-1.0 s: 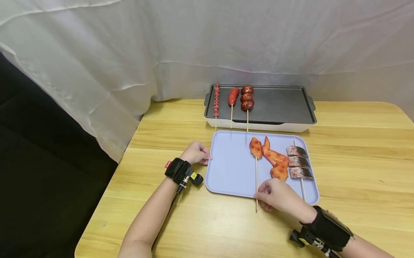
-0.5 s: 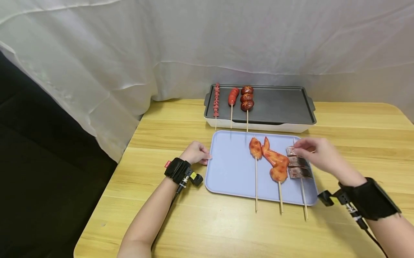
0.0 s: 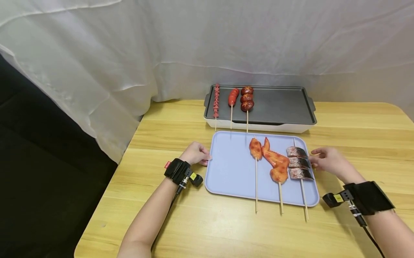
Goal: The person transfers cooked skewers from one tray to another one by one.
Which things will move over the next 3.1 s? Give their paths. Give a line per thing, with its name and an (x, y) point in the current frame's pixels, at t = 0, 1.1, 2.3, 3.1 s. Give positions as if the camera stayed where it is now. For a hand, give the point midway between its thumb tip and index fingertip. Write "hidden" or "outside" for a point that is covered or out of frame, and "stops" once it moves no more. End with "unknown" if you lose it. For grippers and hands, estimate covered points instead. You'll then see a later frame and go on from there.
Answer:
left hand: (208, 158) (208, 159) (242, 122) unknown

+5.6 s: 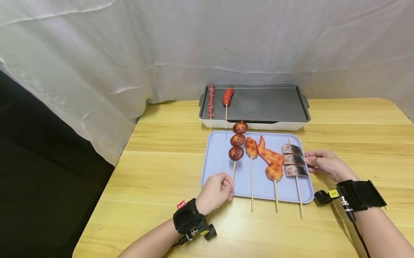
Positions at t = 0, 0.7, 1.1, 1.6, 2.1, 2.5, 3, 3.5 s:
mushroom skewer: (237, 149) (237, 157) stops
left hand: (229, 187) (233, 192) (235, 191) (237, 193) (237, 193) (235, 181) (221, 127) unknown

